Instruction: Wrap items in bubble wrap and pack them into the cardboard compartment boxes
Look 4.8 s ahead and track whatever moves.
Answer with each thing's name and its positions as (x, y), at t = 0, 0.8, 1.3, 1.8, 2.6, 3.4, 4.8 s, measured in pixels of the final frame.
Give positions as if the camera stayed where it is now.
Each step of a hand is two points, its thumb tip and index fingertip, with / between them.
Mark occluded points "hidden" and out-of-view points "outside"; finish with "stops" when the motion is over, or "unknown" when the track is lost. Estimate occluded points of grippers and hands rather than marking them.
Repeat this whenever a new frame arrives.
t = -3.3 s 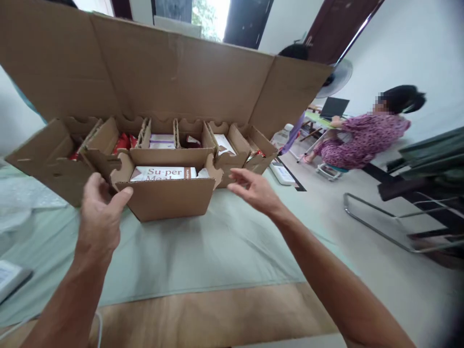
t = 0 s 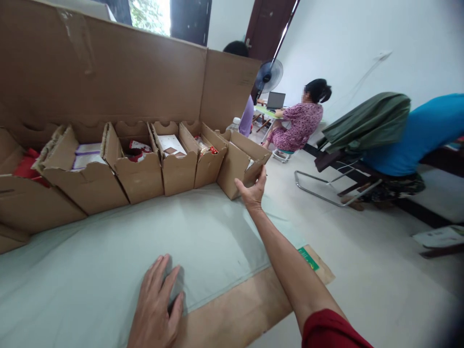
cardboard box with Super Meal carton: (243, 166) (234, 153) (225, 152) stops
cardboard box with red snack bag: (207, 155) (207, 155) (205, 156) (272, 248) (120, 205) (105, 203) (105, 203)
left hand: (174, 289)/(181, 267) (174, 287)/(181, 273) (173, 288)/(181, 272) (174, 288)/(170, 258) (103, 251)/(87, 232) (95, 328)/(102, 291) (82, 329)/(84, 304)
right hand: (235, 177)/(262, 162) (226, 172)/(246, 158) (214, 162)/(212, 159) (330, 284)/(351, 256) (169, 213)/(170, 199) (45, 290)/(31, 300) (172, 243)/(187, 248)

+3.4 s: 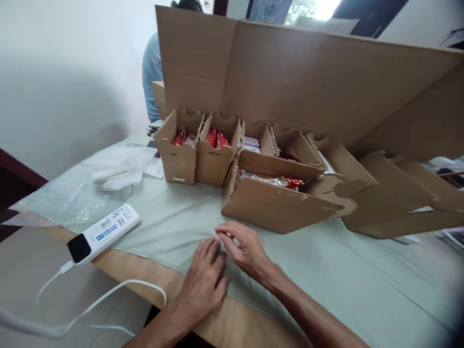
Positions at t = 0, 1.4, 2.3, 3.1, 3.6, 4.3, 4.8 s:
bubble wrap sheet: hidden (263, 272) (255, 278) (257, 275) (254, 275) (266, 275) (266, 274)
left hand: (222, 278)/(229, 255) (228, 275)/(225, 256) (230, 242)/(222, 232) (245, 279)/(243, 250) (242, 280)/(241, 252) unknown
right hand: (220, 233)/(211, 232) (304, 267)/(310, 281) (298, 282)/(292, 279) (280, 282)/(279, 255) (295, 285)/(285, 262) (323, 306)/(308, 305) (311, 297)/(313, 272)

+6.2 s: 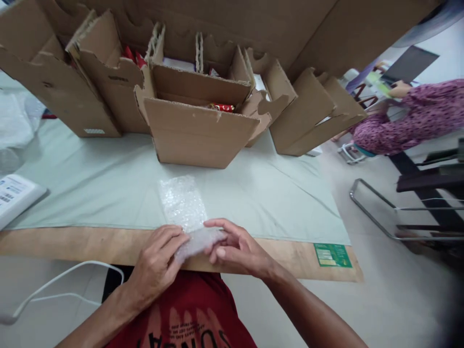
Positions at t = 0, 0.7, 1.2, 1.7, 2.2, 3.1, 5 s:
cardboard box with red snack bag: (199, 123) (199, 123) (199, 123) (199, 123) (199, 123) (202, 116) (177, 153)
bubble wrap sheet: (187, 218) (184, 206) (185, 206) (183, 198) (187, 215) (268, 87) (230, 169)
left hand: (178, 245)/(190, 237) (171, 224)/(174, 212) (175, 234)/(182, 224) (167, 210)/(161, 198) (188, 215)/(189, 206) (173, 142)/(180, 134) (147, 173)/(137, 155)
right hand: (216, 249)/(206, 226) (200, 217)/(198, 198) (198, 219)/(190, 217) (194, 212)/(187, 208) (201, 222)/(201, 192) (290, 78)/(292, 69) (231, 190)/(240, 167)

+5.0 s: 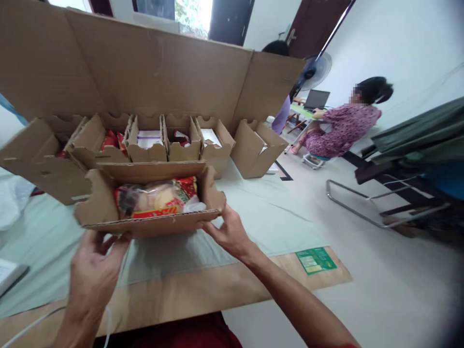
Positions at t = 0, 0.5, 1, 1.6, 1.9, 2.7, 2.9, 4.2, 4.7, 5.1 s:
cardboard box with red snack bag: (152, 201) (211, 213) (278, 204) (255, 173) (250, 163) (243, 157) (242, 153) (236, 145) stops
cardboard box with white carton: (214, 144) (214, 144) (214, 144) (214, 144) (214, 144) (214, 144) (214, 144) (234, 215) (167, 176) (161, 173)
bubble wrap sheet: (194, 205) (240, 217) hidden hidden hidden hidden hidden hidden hidden hidden
left hand: (126, 225)/(118, 212) (177, 229)/(172, 215) (183, 249)/(183, 233) (185, 259)/(191, 247) (184, 259)/(191, 248) (186, 258)/(192, 247) (185, 259)/(192, 247) (189, 244)/(187, 230) (155, 219)/(138, 197) (158, 267)/(158, 240)

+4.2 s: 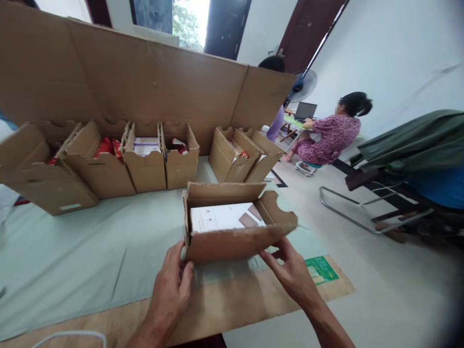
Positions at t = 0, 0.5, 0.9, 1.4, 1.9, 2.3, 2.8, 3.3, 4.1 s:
cardboard box with white carton: (233, 225) (164, 184) (156, 183) stops
bubble wrap sheet: hidden hidden outside outside outside (48, 244) (123, 252) (141, 266) (176, 300)
left hand: (186, 258)/(184, 242) (150, 230)/(132, 206) (152, 284)/(152, 252) (158, 278)/(157, 254) (142, 282)/(148, 260) (74, 278)/(109, 258) (126, 256)/(121, 247) (113, 278)/(113, 283) (158, 285)/(155, 288)
right hand: (261, 248)/(263, 240) (198, 210)/(198, 195) (128, 237)/(117, 243) outside outside (100, 224)/(113, 211) (155, 262)/(159, 247) (209, 237)/(203, 240) (214, 254)/(210, 248)

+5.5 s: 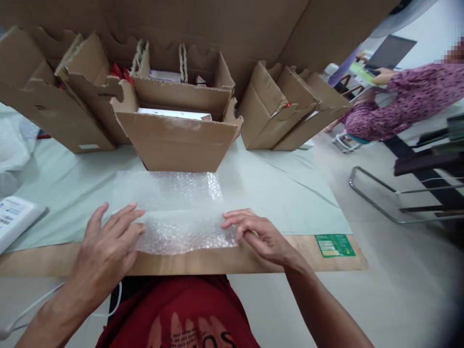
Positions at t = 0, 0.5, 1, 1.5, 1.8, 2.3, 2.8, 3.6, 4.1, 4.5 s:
bubble wrap sheet: (176, 213) (166, 219) (170, 219) (172, 216) (171, 214) (181, 211) (182, 212) (182, 233) (170, 208) (168, 207)
left hand: (142, 241)/(148, 235) (173, 223)/(168, 200) (166, 213)/(161, 191) (169, 236)/(169, 211) (160, 261)/(162, 222) (138, 217)/(138, 215) (144, 212)/(134, 216) (161, 242)/(182, 224) (162, 227)/(161, 214) (163, 230)/(155, 211)
right hand: (241, 232)/(237, 244) (178, 223)/(170, 203) (186, 212)/(184, 193) (231, 238)/(216, 227) (218, 222)/(209, 223) (226, 216)/(225, 200) (221, 200)/(223, 191) (204, 263)/(196, 261) (197, 233)/(194, 199) (193, 229)/(181, 224)

